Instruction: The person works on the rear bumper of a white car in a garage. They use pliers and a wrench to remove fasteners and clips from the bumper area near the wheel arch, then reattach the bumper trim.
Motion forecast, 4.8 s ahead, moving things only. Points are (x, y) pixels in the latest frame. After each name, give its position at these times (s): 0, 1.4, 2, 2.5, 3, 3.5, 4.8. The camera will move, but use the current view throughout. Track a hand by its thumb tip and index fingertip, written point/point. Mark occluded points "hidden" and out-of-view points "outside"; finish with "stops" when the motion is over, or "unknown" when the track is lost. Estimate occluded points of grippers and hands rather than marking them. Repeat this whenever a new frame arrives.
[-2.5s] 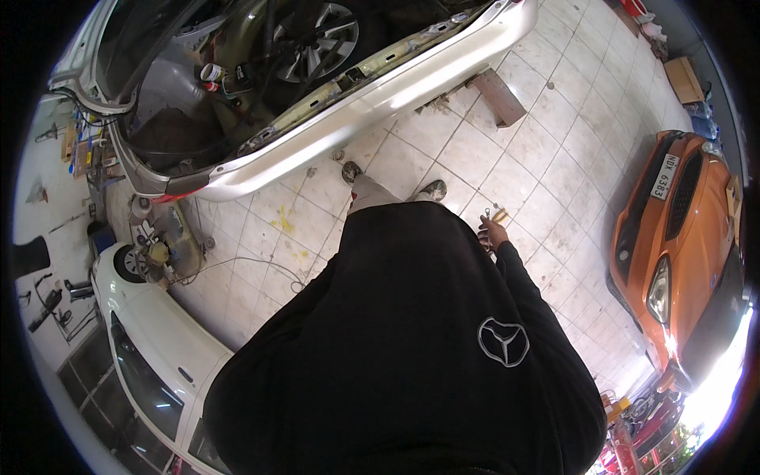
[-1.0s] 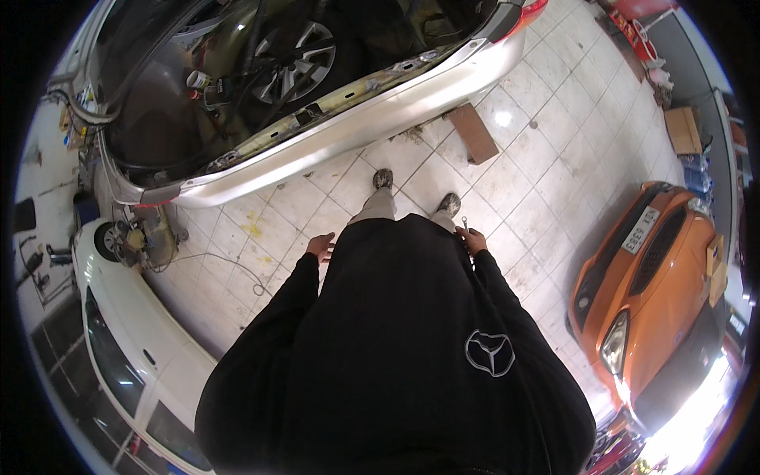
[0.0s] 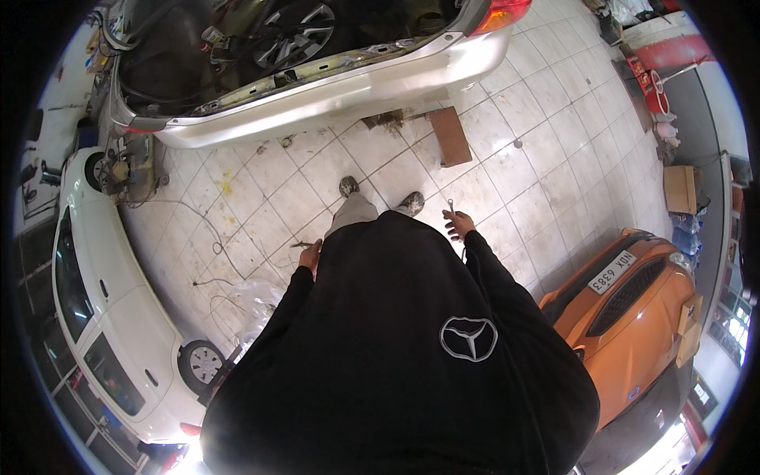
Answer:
silver combination wrench: (452, 211) (409, 214) (410, 210) (415, 217) (415, 212) hidden (361, 120)
left hand: (321, 242)/(322, 242) (281, 222)/(285, 224) (284, 225)/(289, 227) (288, 222)/(292, 225) (287, 226)/(292, 228) (327, 263)/(332, 262) (237, 221)/(241, 222)
right hand: (442, 210)/(444, 219) (400, 212)/(404, 220) (400, 209)/(405, 217) (405, 214)/(409, 223) (406, 209)/(409, 217) (400, 174)/(412, 182) (363, 123)/(362, 126)

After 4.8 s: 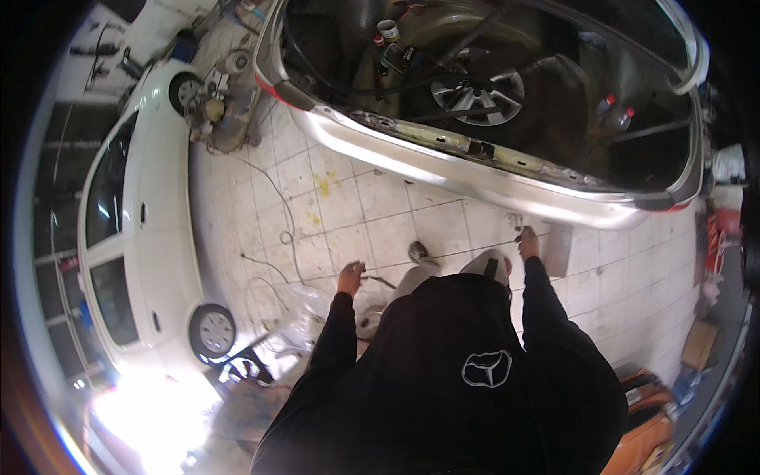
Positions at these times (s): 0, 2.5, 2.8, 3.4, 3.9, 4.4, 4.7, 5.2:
silver combination wrench: (520, 226) hidden hidden (441, 243) hidden hidden hidden hidden
black-handled ratchet wrench: hidden hidden hidden (421, 163) (498, 309) (565, 344) (593, 358) hidden
tan-handled needle-nose pliers: hidden (407, 1) outside (424, 167) (509, 323) (574, 358) (596, 353) (616, 371)
red-handled screwdriver: hidden hidden (388, 1) (367, 178) (439, 301) (522, 340) (556, 359) (588, 376)
left hand: (364, 262)/(363, 261) (399, 3)/(401, 0) outside (413, 171)/(412, 171) (488, 312)/(489, 304) (555, 349)/(570, 343) (590, 359)/(598, 355) (487, 311)/(481, 310)

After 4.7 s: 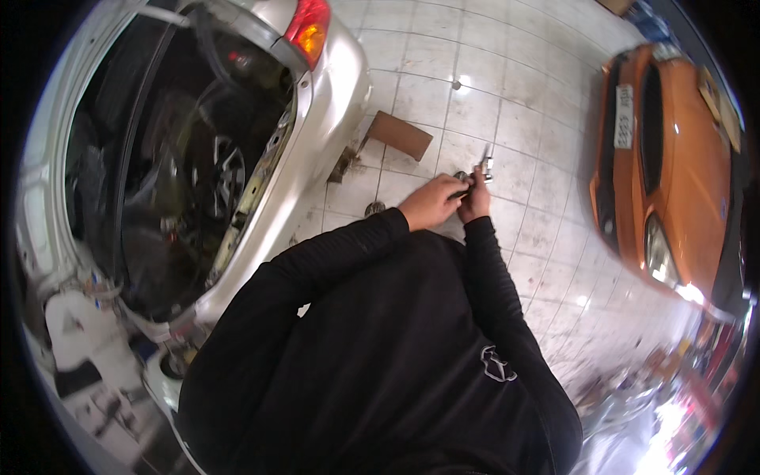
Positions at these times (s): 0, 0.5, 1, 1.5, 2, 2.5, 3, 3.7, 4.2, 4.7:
tan-handled needle-nose pliers: (482, 166) (549, 127) (546, 77) (535, 61) outside (517, 4) outside outside outside outside
red-handled screwdriver: (443, 234) (533, 171) (562, 122) (556, 78) (544, 21) (548, 20) outside outside outside outside
left hand: (452, 200)/(459, 182) (393, 260)/(391, 264) (415, 170)/(412, 172) (445, 170)/(450, 172) (471, 109)/(467, 114) (454, 80)/(456, 81) outside/(381, 5) (492, 4)/(493, 9) outside outside
right hand: (478, 168)/(472, 175) (544, 122)/(542, 130) (540, 78)/(544, 86) (531, 62)/(539, 67) (504, 3)/(513, 7) (514, 7)/(522, 10) outside outside outside outside

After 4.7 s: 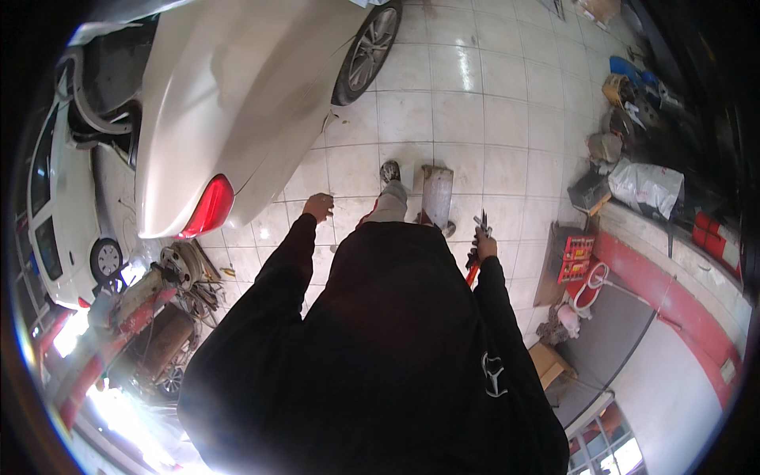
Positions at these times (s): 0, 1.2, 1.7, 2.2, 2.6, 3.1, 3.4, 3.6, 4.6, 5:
black-handled ratchet wrench: hidden hidden (374, 110) (337, 167) (338, 165) (367, 143) (368, 142) (368, 138) (366, 131) (366, 131)
tan-handled needle-nose pliers: (483, 226) (445, 84) (378, 107) (339, 161) (341, 162) (364, 136) (361, 141) (360, 139) (353, 129) (353, 129)
red-handled screwdriver: (473, 273) (491, 101) (429, 123) (386, 141) (361, 153) hidden hidden hidden (383, 143) (379, 137)
left hand: (332, 201)/(334, 200) (432, 177)/(434, 169) (446, 163)/(446, 152) (413, 215)/(416, 211) (421, 193)/(423, 195) (429, 198)/(431, 199) (402, 228)/(400, 225) (383, 232)/(380, 230) (365, 193)/(360, 198) (369, 179)/(356, 187)
right hand: (477, 226)/(475, 236) (450, 94)/(459, 95) (393, 112)/(395, 107) (353, 163)/(353, 154) (349, 165)/(350, 161) (370, 143)/(371, 138) (362, 151)/(367, 145) (361, 150)/(364, 143) (365, 138)/(362, 137) (369, 129)/(368, 122)

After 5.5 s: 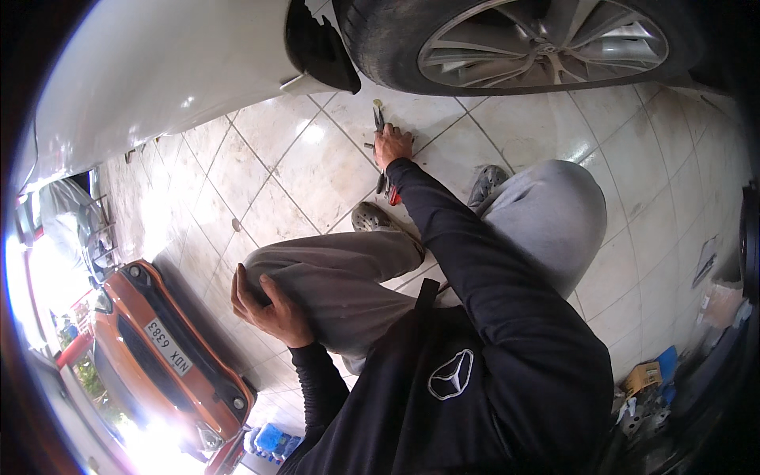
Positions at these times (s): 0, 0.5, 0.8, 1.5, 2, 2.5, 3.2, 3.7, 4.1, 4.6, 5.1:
silver combination wrench: (379, 185) (379, 185) (379, 185) (379, 185) (379, 185) (368, 166) (339, 118) (332, 93) (342, 101) (341, 94) (337, 79)
black-handled ratchet wrench: (381, 176) (387, 156) (375, 147) (360, 148) (338, 183) hidden hidden hidden hidden (343, 193) (343, 193)
left hand: (264, 280)/(241, 267) (295, 218)/(284, 202) (388, 161)/(385, 155) (381, 152)/(379, 161) (348, 185)/(342, 190) (399, 178)/(392, 177) (344, 140)/(336, 139) (350, 114)/(333, 107) (361, 116)/(363, 110) (368, 110)/(374, 107) (357, 83)/(358, 88)
right hand: (378, 147)/(382, 137) (377, 127)/(385, 127) (359, 80)/(358, 83) (354, 79)/(356, 64) (296, 72)/(300, 67) (313, 66)/(314, 66) (347, 76)/(348, 80) (329, 73)/(320, 64) (333, 74)/(323, 58) (348, 68)/(330, 56) (341, 75)/(325, 63)

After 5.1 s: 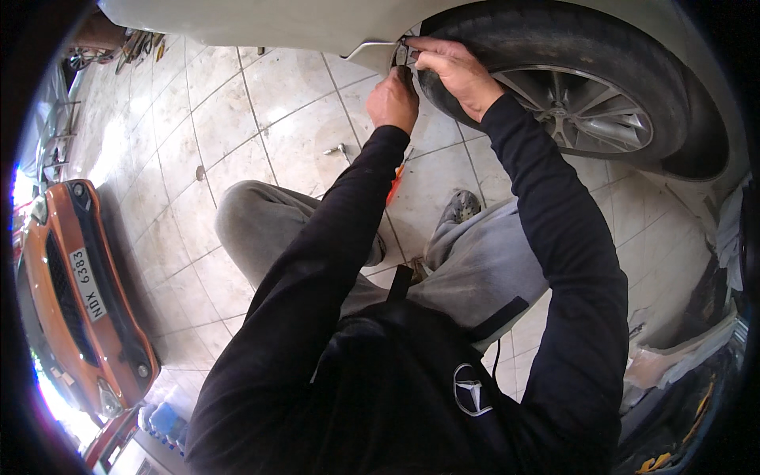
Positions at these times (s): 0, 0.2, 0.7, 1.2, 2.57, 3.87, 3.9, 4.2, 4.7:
silver combination wrench: (399, 63) (408, 66) (410, 68) (408, 69) (414, 73) (418, 77) (420, 77) (402, 66) (419, 74)
left hand: (407, 76)/(403, 80) (408, 91)/(403, 89) (412, 101)/(402, 87) (411, 104)/(401, 85) (423, 97)/(411, 89) (421, 102)/(416, 98) (422, 101)/(418, 98) (407, 80)/(403, 83) (423, 98)/(417, 94)
right hand: (421, 60)/(405, 45) (428, 57)/(413, 47) (422, 51)/(421, 61) (422, 46)/(407, 46) (424, 44)/(409, 43) (426, 52)/(418, 58) (428, 53)/(420, 57) (419, 53)/(406, 47) (429, 51)/(421, 57)

